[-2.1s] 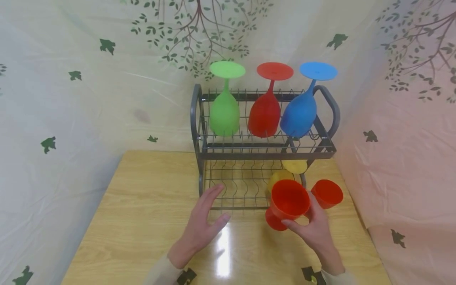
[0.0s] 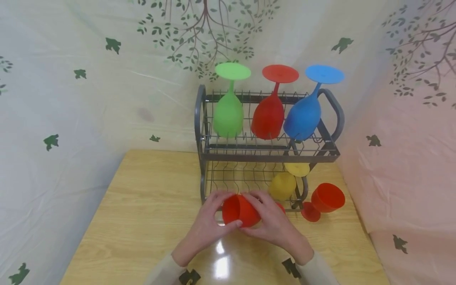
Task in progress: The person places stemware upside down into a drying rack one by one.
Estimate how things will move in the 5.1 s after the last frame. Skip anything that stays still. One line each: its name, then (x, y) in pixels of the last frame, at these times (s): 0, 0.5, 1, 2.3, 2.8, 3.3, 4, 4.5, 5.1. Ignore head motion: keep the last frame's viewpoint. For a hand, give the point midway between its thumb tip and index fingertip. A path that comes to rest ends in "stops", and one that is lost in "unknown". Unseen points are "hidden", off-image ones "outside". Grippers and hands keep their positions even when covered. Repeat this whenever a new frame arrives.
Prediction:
red plastic wine glass: (242, 211) (242, 209) (236, 204) (236, 197) (238, 197) (239, 197) (253, 190) (256, 188) (259, 185)
left hand: (239, 206) (231, 203) (219, 199) (214, 196) (217, 197) (219, 197) (226, 213) (224, 219) (222, 221)
right hand: (241, 211) (257, 206) (276, 200) (258, 201) (251, 198) (247, 196) (259, 190) (261, 187) (261, 184)

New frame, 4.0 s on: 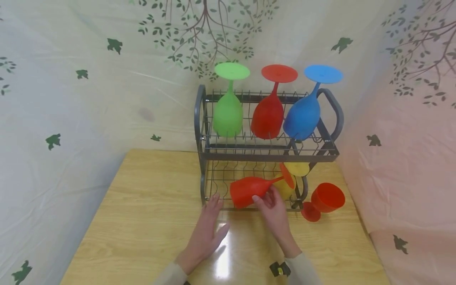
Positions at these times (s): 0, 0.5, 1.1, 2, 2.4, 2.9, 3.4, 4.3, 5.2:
right hand: (259, 190) (261, 187) (261, 183) (256, 183) (255, 184) (255, 185) (264, 188) (300, 195) (332, 193)

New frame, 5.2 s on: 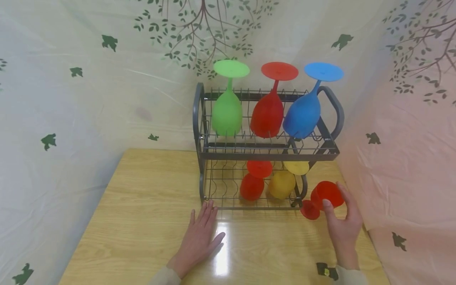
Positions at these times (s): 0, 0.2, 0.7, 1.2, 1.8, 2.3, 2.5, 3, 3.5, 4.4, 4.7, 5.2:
red plastic wine glass: (324, 196) (324, 196) (324, 196) (325, 197) (325, 198) (327, 198) (332, 199) (339, 196) (336, 197) (292, 205) (268, 211) (240, 213)
left hand: (220, 219) (220, 219) (220, 219) (220, 219) (220, 220) (220, 220) (220, 219) (219, 218) (219, 210) (205, 196) (204, 196) (207, 199)
right hand: (333, 192) (337, 192) (338, 193) (333, 196) (327, 197) (325, 199) (330, 199) (338, 198) (333, 199) (292, 206) (269, 210) (241, 215)

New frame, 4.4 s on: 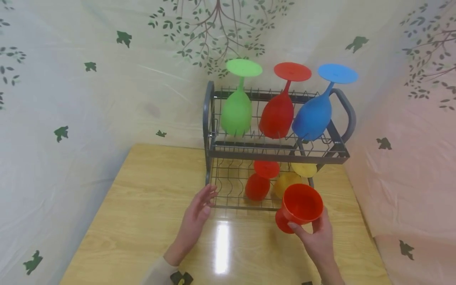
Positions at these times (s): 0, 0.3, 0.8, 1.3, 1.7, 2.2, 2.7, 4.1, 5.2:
red plastic wine glass: (299, 207) (275, 211) (247, 213) (237, 213) (237, 215) (238, 214) (239, 214) (228, 207) (235, 207)
left hand: (212, 194) (211, 194) (214, 197) (218, 200) (224, 205) (227, 208) (228, 208) (211, 202) (218, 202)
right hand: (299, 208) (275, 211) (247, 214) (238, 215) (236, 216) (236, 216) (236, 216) (270, 205) (245, 208)

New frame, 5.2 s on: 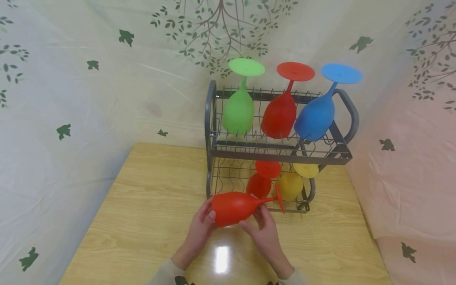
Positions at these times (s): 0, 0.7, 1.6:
red plastic wine glass: (237, 207) (241, 200) (238, 190)
left hand: (219, 202) (212, 205) (217, 217)
right hand: (246, 208) (248, 201) (239, 191)

